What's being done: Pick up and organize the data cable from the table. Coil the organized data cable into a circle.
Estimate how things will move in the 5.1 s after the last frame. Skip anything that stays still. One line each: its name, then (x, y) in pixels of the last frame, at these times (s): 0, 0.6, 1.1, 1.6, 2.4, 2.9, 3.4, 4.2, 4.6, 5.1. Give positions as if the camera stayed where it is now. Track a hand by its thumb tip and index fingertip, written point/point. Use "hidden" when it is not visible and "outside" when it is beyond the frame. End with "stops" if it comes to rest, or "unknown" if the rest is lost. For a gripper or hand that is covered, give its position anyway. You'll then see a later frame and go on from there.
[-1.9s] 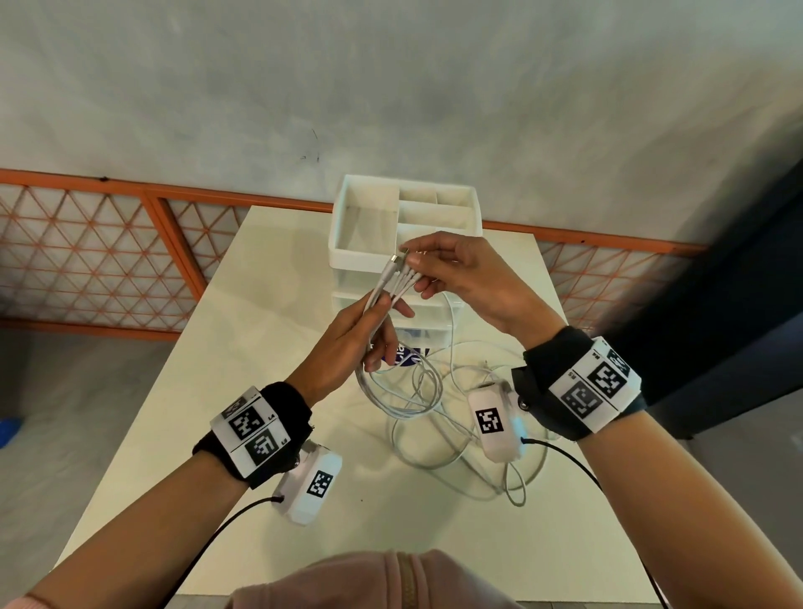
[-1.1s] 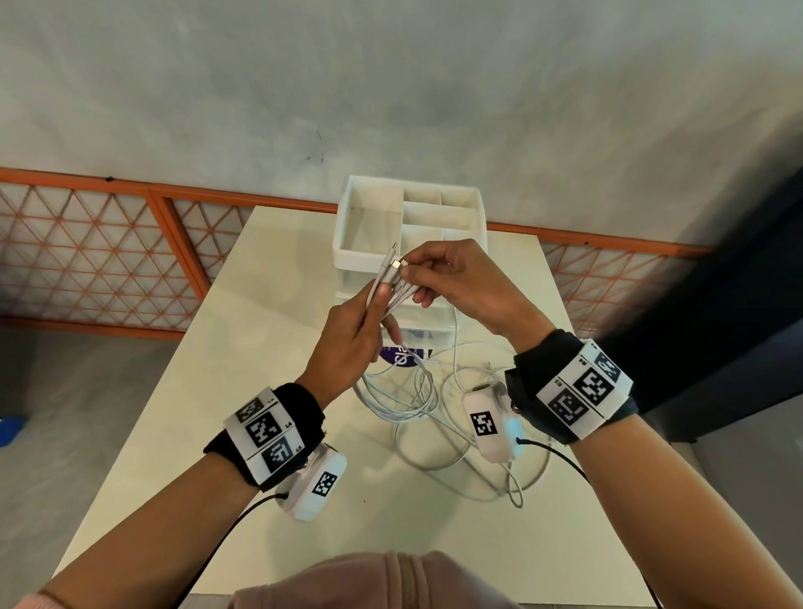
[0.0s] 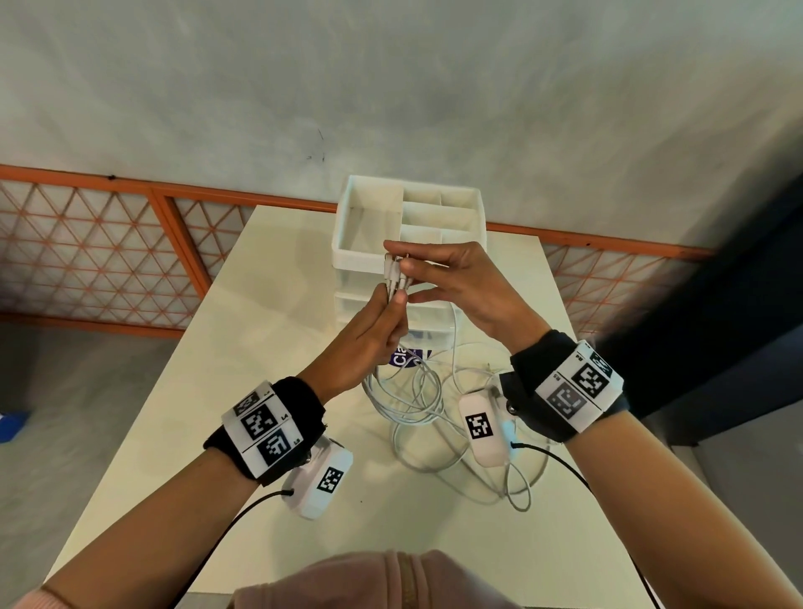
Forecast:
bunch of white data cables: (408, 392) (394, 341) (407, 351) (417, 280) (385, 298) (390, 379) (411, 343) (402, 315) stops
left hand: (406, 290)/(399, 317) (321, 231)/(332, 261) (388, 364)/(381, 332) (352, 276)/(356, 294) (318, 289)/(289, 312) (381, 299)/(381, 296) (397, 315)/(372, 327) (378, 280)/(345, 295) (385, 268)/(362, 291) (379, 253)/(369, 268)
right hand: (403, 264)/(389, 245) (385, 361)/(413, 382) (399, 356)/(435, 358) (416, 337)/(445, 370) (445, 349)/(482, 356) (404, 387)/(436, 395) (437, 329)/(433, 339) (509, 325)/(508, 331) (514, 345)/(516, 341) (513, 346)/(496, 332)

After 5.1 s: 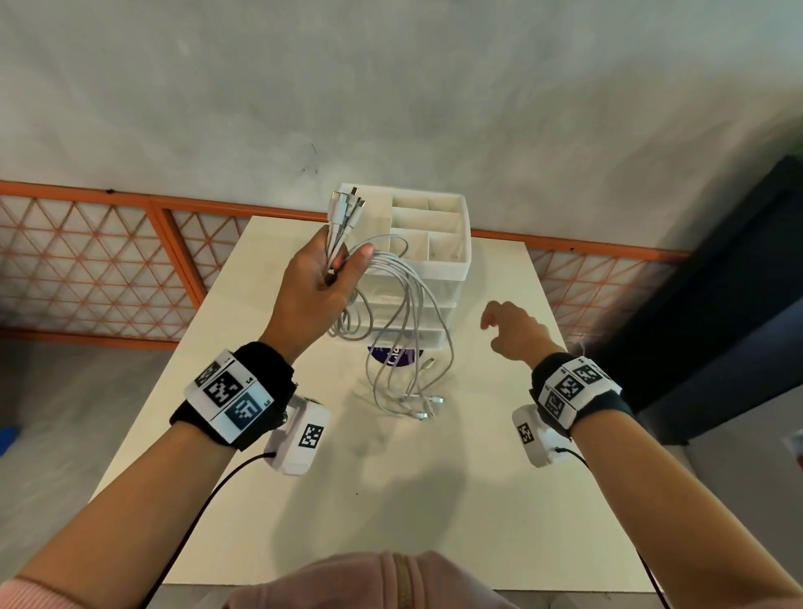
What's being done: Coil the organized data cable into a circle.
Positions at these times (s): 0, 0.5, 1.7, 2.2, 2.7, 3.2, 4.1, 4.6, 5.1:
bunch of white data cables: (394, 299) (389, 305) (378, 398) (410, 382) (426, 386) (423, 367) (383, 368) (352, 377) (356, 373)
left hand: (369, 246)/(360, 260) (377, 254)/(358, 273) (383, 250)/(370, 281) (311, 289)/(327, 310) (358, 293)/(379, 309) (375, 272)/(360, 308) (363, 274)/(378, 287) (378, 291)/(362, 311) (388, 300)/(371, 316)
right hand: (499, 340)/(482, 327) (399, 360)/(405, 275) (356, 378)/(341, 348) (358, 312)/(398, 328) (386, 295)/(429, 304) (407, 257)/(439, 292) (363, 266)/(350, 305) (372, 259)/(358, 243) (378, 272)/(332, 276)

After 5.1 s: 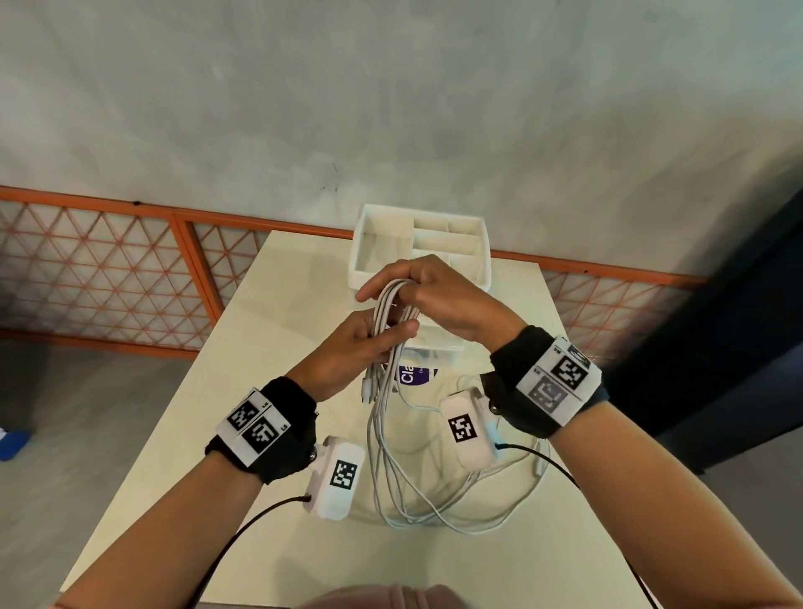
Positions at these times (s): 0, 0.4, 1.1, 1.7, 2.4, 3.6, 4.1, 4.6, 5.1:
bunch of white data cables: (381, 396) (392, 384) (347, 333) (383, 361) (387, 342) (398, 334) (412, 346) (408, 330) (418, 321)
left hand: (415, 323)/(398, 339) (403, 302)/(412, 324) (334, 264)/(349, 292) (366, 268)/(364, 295) (395, 281)/(423, 300) (385, 267)/(418, 328) (406, 281)/(432, 364) (427, 306)/(421, 337) (437, 288)/(428, 321)
right hand: (406, 296)/(361, 299) (379, 293)/(376, 252) (347, 356)/(357, 357) (429, 332)/(426, 351) (406, 317)/(405, 321) (415, 315)/(427, 312) (418, 318)/(446, 273) (450, 282)/(433, 273) (454, 265)/(431, 275)

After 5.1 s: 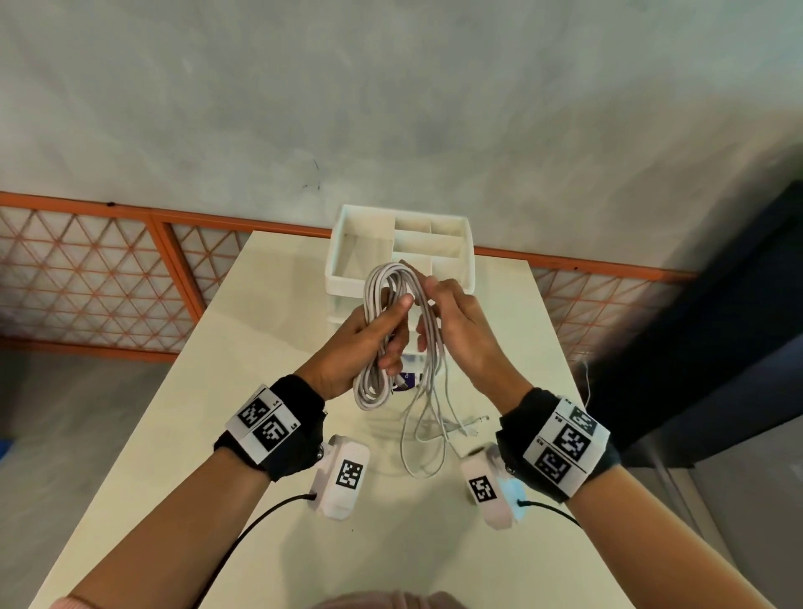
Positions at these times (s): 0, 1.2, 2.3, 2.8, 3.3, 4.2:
bunch of white data cables: (391, 333) (331, 311) (348, 330) (369, 319) (376, 329) (387, 366)
left hand: (412, 297)/(403, 333) (316, 254)/(332, 276) (347, 254)/(346, 279) (385, 266)/(383, 293) (398, 291)/(416, 321) (396, 301)/(423, 356)
right hand: (429, 273)/(405, 284) (355, 345)/(329, 313) (409, 352)/(428, 361) (388, 331)/(402, 325) (382, 350)/(387, 264) (418, 284)/(421, 281)

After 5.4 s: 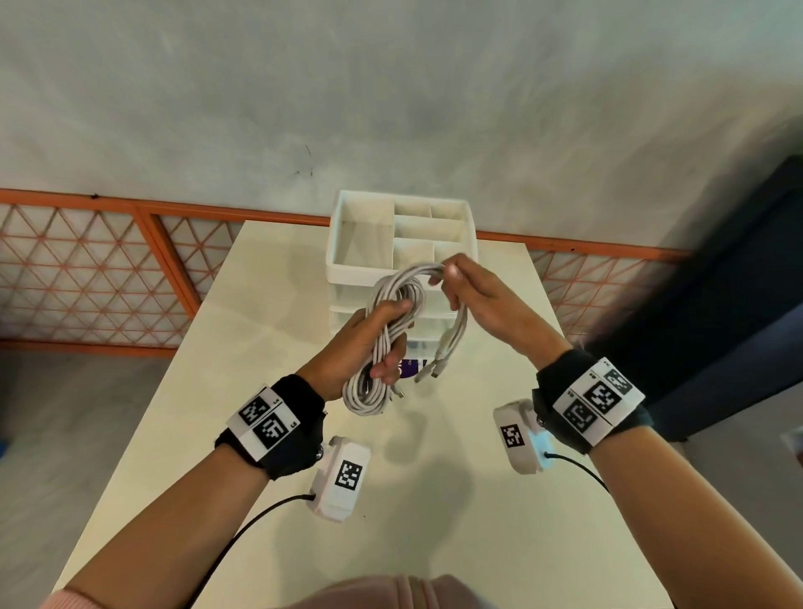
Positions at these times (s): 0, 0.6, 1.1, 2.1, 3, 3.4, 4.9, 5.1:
bunch of white data cables: (391, 334) (384, 323) (383, 323) (389, 330) (402, 314) (398, 321) (402, 354) (402, 361)
left hand: (412, 302)/(403, 339) (400, 278)/(417, 293) (398, 278)/(420, 288) (406, 283)/(434, 297) (432, 298)/(434, 291) (421, 288)/(416, 300) (393, 300)/(402, 297) (388, 279)/(396, 310)
right hand: (445, 266)/(435, 284) (400, 306)/(387, 293) (402, 302)/(399, 299) (414, 319)/(409, 320) (387, 372)/(370, 344) (376, 372)/(384, 363) (401, 397)/(407, 396) (391, 404)/(395, 405)

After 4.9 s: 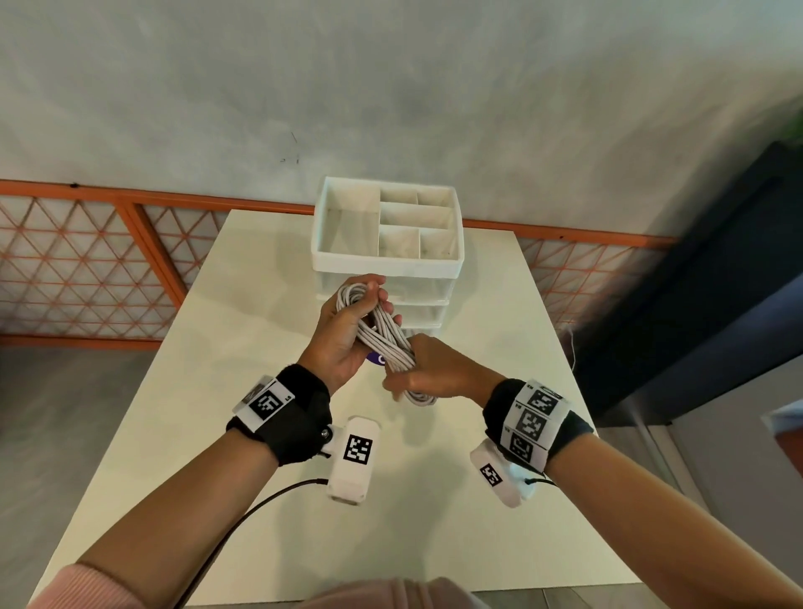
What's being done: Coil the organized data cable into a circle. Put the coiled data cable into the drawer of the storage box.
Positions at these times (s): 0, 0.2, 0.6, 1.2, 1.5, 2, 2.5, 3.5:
bunch of white data cables: (386, 340) (387, 347) (387, 361) (421, 362) (438, 363) (444, 359) (387, 319) (396, 329)
left hand: (378, 286)/(386, 283) (372, 265)/(380, 296) (367, 277)/(368, 315) (359, 304)/(381, 323) (365, 302)/(385, 314) (358, 341)/(379, 351) (351, 354)/(372, 364) (350, 349)/(372, 361)
right hand: (386, 383)/(392, 382) (376, 390)/(381, 391) (364, 390)/(395, 394) (399, 365)/(422, 388) (420, 364)/(438, 389) (425, 368)/(448, 388) (376, 334)/(400, 339) (374, 328)/(412, 339)

